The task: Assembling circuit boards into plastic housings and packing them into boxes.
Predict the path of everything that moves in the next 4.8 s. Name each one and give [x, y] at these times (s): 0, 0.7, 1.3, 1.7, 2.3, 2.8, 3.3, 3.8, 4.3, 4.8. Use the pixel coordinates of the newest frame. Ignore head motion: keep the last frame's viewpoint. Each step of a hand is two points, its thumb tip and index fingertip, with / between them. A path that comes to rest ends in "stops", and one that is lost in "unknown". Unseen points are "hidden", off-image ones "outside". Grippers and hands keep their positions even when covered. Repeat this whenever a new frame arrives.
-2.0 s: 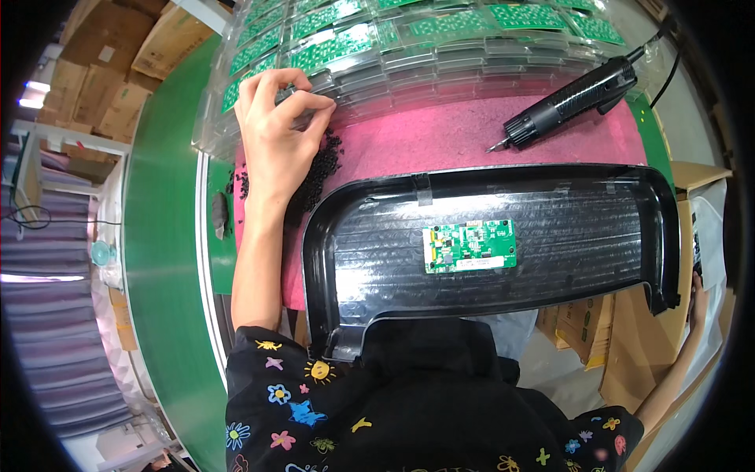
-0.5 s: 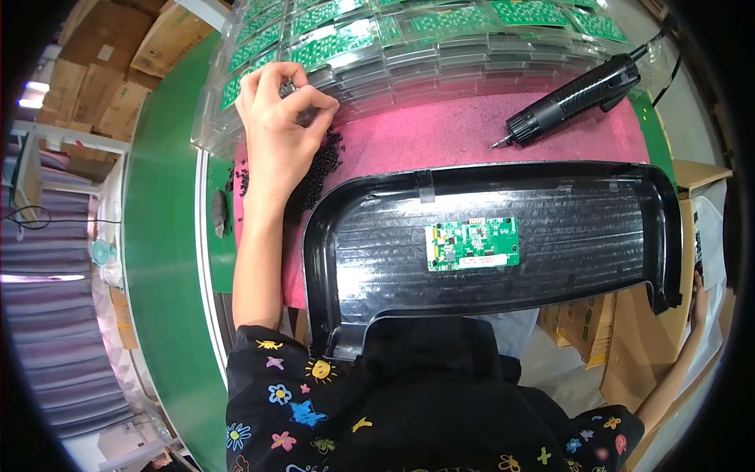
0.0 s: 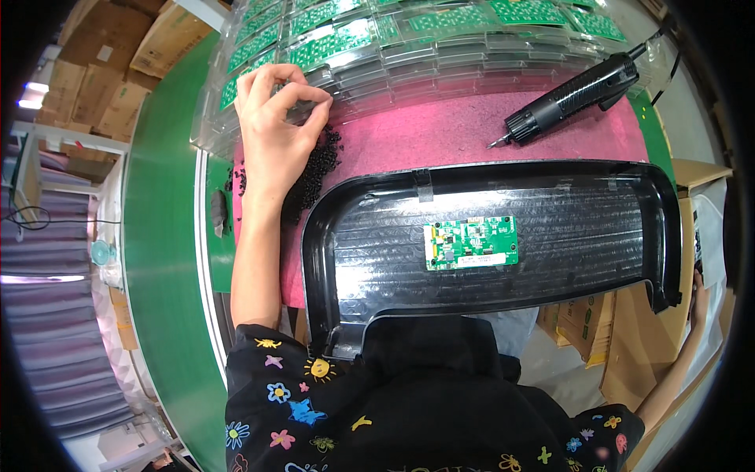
left hand: [321, 105]/[321, 98] [315, 98]/[310, 90] [298, 85]/[291, 78] [307, 90]/[300, 85] [309, 93]/[293, 103] [353, 119]/[340, 112] [430, 249]/[425, 229] [432, 227]/[430, 212] [401, 236]/[416, 224] [403, 229]/[426, 227]
right hand: [699, 273]/[695, 267] [698, 274]/[696, 267] [698, 274]/[696, 269] [698, 273]/[696, 266] [699, 274]/[699, 266] [699, 274]/[698, 267] [700, 273]/[699, 263] [701, 274]/[701, 262] [688, 266]/[693, 257] [681, 250]/[686, 241]

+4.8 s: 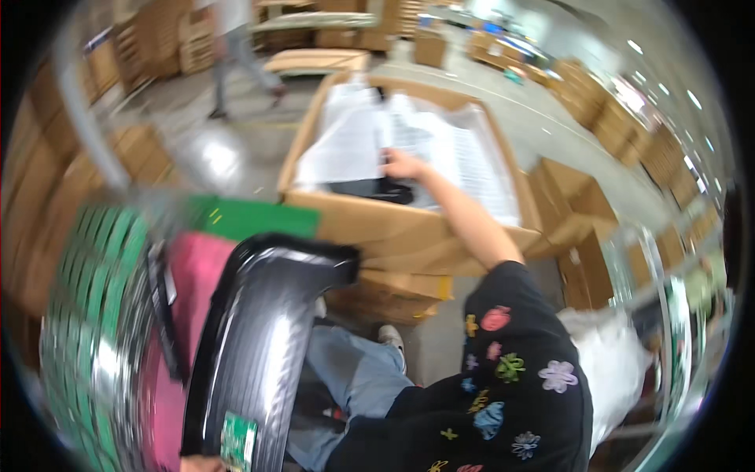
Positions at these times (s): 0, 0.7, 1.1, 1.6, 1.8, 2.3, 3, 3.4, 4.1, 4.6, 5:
left hand: [216, 465]/[217, 455] [203, 459]/[203, 452] [209, 438]/[211, 422] [216, 434]/[216, 425] [214, 439]/[212, 431] [209, 438]/[204, 432] [242, 461]/[235, 456] stops
right hand: [383, 171]/[380, 159] [367, 171]/[364, 157] [402, 154]/[403, 147] [409, 146]/[404, 141] [412, 143]/[407, 138] stops

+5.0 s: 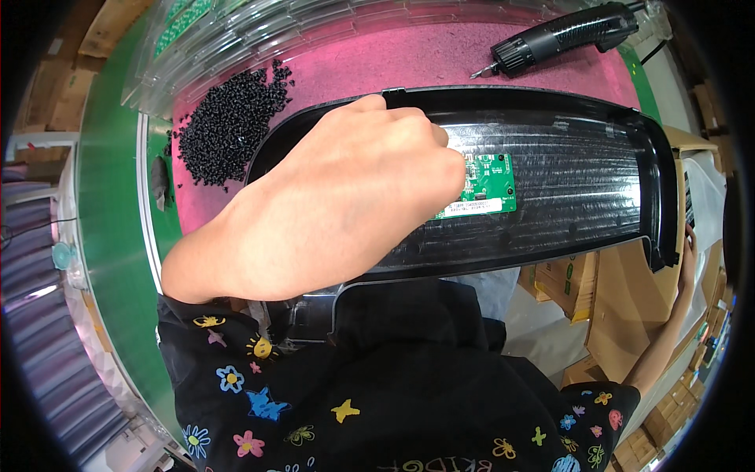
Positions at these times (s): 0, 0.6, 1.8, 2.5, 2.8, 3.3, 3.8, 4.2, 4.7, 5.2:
left hand: [404, 200]/[401, 193] [406, 212]/[409, 203] [389, 220]/[406, 201] [393, 200]/[403, 191] [392, 195]/[408, 189] [381, 225]/[406, 205] [393, 223]/[420, 195] [396, 226]/[419, 199] [386, 211]/[409, 193] [399, 205]/[413, 196]
right hand: [684, 234]/[685, 223] [685, 236]/[685, 225] [686, 240]/[684, 230] [669, 221]/[675, 214] [669, 222]/[675, 214] [676, 241]/[671, 238] [680, 231]/[681, 220] stops

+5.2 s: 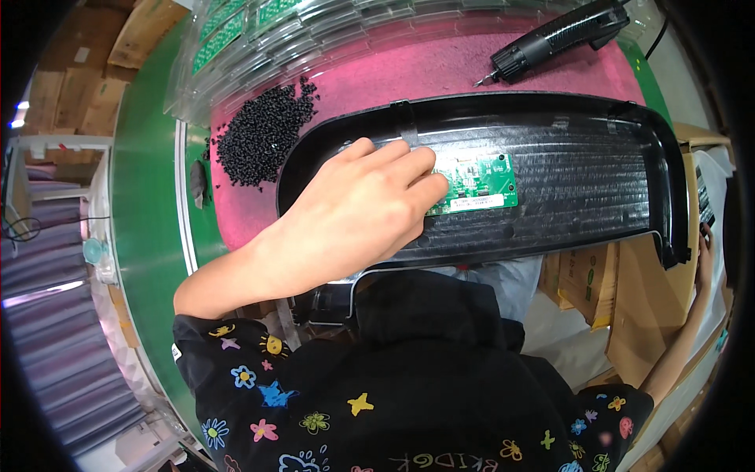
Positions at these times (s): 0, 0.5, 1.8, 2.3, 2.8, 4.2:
left hand: [412, 204]/[423, 194] [416, 206]/[423, 200] [400, 213]/[416, 205] stops

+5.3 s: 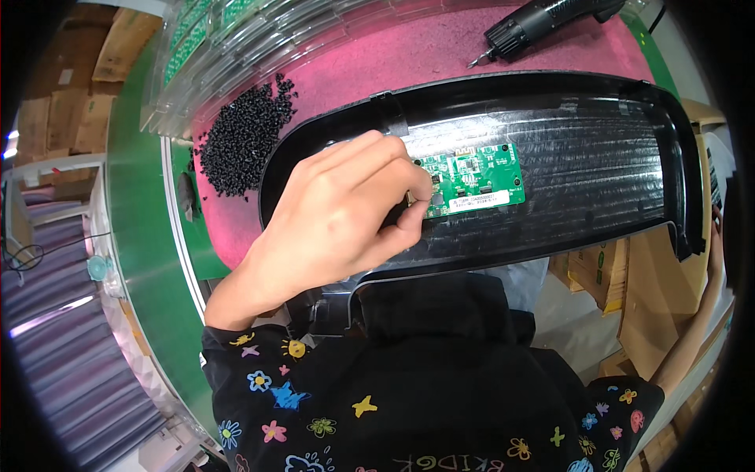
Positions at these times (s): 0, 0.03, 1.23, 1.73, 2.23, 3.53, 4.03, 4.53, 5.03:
black plastic housing: hidden hidden hidden hidden hidden [692, 218] [710, 172] [711, 168] [691, 201]

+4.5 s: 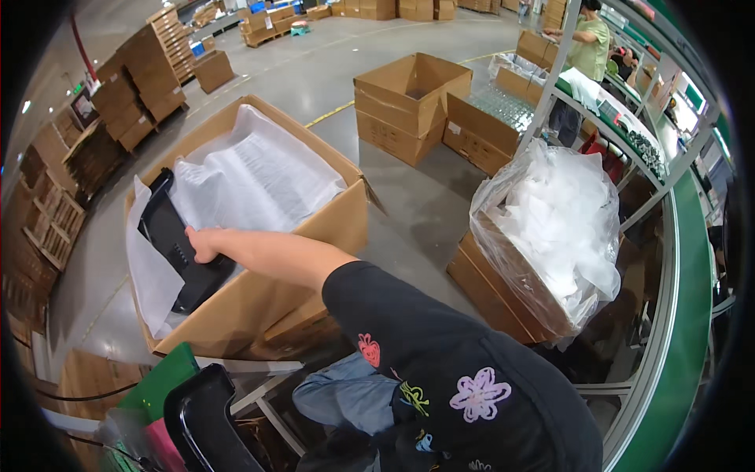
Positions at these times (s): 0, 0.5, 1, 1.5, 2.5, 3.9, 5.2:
black plastic housing with green circuit board: [212, 442] [212, 442] [212, 442] [275, 470] hidden hidden hidden
black plastic housing: [175, 242] [216, 242] [194, 223] [183, 229] [213, 221] [178, 368] outside
right hand: [197, 261]/[188, 231] [219, 238]/[202, 217] [208, 213]/[217, 216] [158, 288]/[167, 286] [163, 333]/[173, 330] [207, 360]/[175, 331] unknown

